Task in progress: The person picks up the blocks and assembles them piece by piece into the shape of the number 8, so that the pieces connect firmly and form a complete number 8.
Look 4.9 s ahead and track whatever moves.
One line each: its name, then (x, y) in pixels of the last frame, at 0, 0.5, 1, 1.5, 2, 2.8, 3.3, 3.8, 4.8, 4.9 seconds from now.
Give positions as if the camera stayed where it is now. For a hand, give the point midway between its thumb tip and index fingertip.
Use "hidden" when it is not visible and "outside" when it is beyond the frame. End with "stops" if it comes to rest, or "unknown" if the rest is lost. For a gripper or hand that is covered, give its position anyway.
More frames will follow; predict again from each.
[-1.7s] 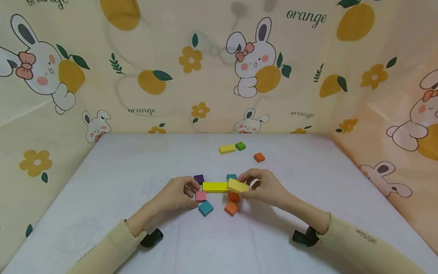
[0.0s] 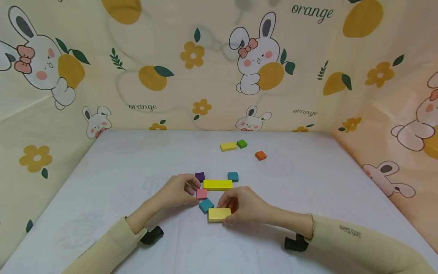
left hand: (204, 194) (203, 194) (205, 208) (208, 207) (203, 208) (202, 196) (203, 194) (206, 196) (221, 214) (221, 214)
right hand: (225, 215) (225, 216) (225, 216) (225, 216) (224, 215) (224, 215) (224, 215) (225, 215) (242, 206) (240, 207)

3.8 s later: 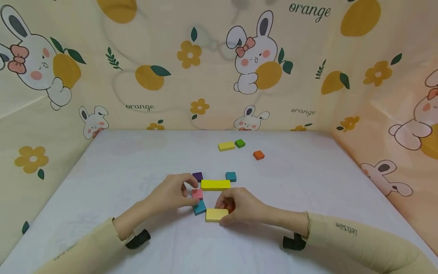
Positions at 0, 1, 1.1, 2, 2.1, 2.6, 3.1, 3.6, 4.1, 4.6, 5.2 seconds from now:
left hand: (203, 196) (219, 215) stops
right hand: (222, 215) (239, 206) (238, 207) (239, 207) (239, 207) (241, 191) (237, 192) (240, 192) (239, 179) (237, 166) (240, 171)

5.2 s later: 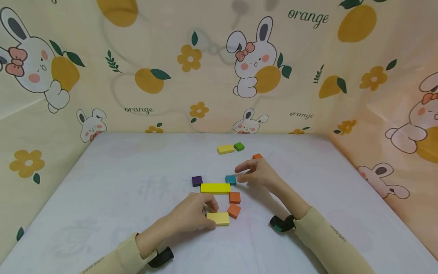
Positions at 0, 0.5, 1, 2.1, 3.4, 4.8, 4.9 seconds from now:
green square block: (239, 147) (239, 147) (239, 147) (239, 147) (241, 147) (197, 154) (195, 154)
left hand: (221, 219) (221, 219) (221, 219) (231, 140) (244, 146) (199, 155) (196, 156)

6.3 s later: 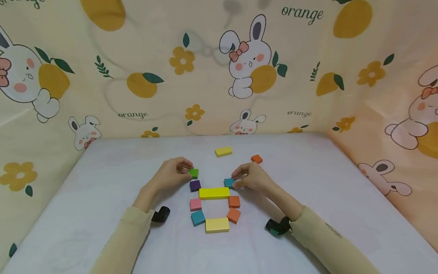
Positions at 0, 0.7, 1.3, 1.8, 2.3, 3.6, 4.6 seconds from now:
left hand: (197, 171) (198, 173) (199, 174) (200, 174) (199, 173) (199, 172) (197, 183)

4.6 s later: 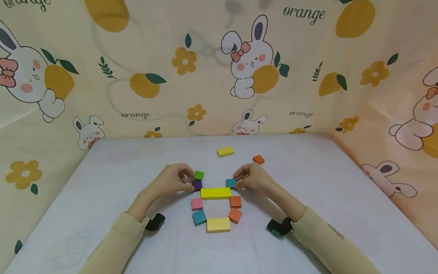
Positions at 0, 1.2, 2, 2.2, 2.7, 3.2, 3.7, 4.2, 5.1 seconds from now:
orange square block: (258, 160) (258, 160) (258, 160) (258, 160) (258, 159) (259, 160) (257, 161) (241, 165) (228, 173)
right hand: (238, 182) (239, 178) (261, 153) (262, 155) (261, 159) (262, 159) (260, 160) (243, 165) (233, 170)

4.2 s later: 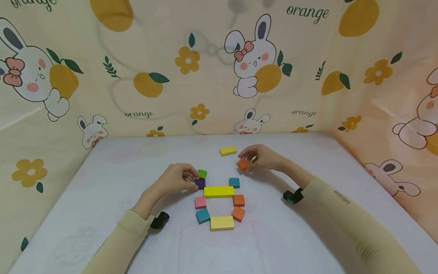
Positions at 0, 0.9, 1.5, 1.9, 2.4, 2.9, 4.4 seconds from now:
orange square block: (244, 164) (231, 172) stops
right hand: (246, 164) (236, 169) (236, 170) (235, 170) (239, 164) (241, 148) (236, 149)

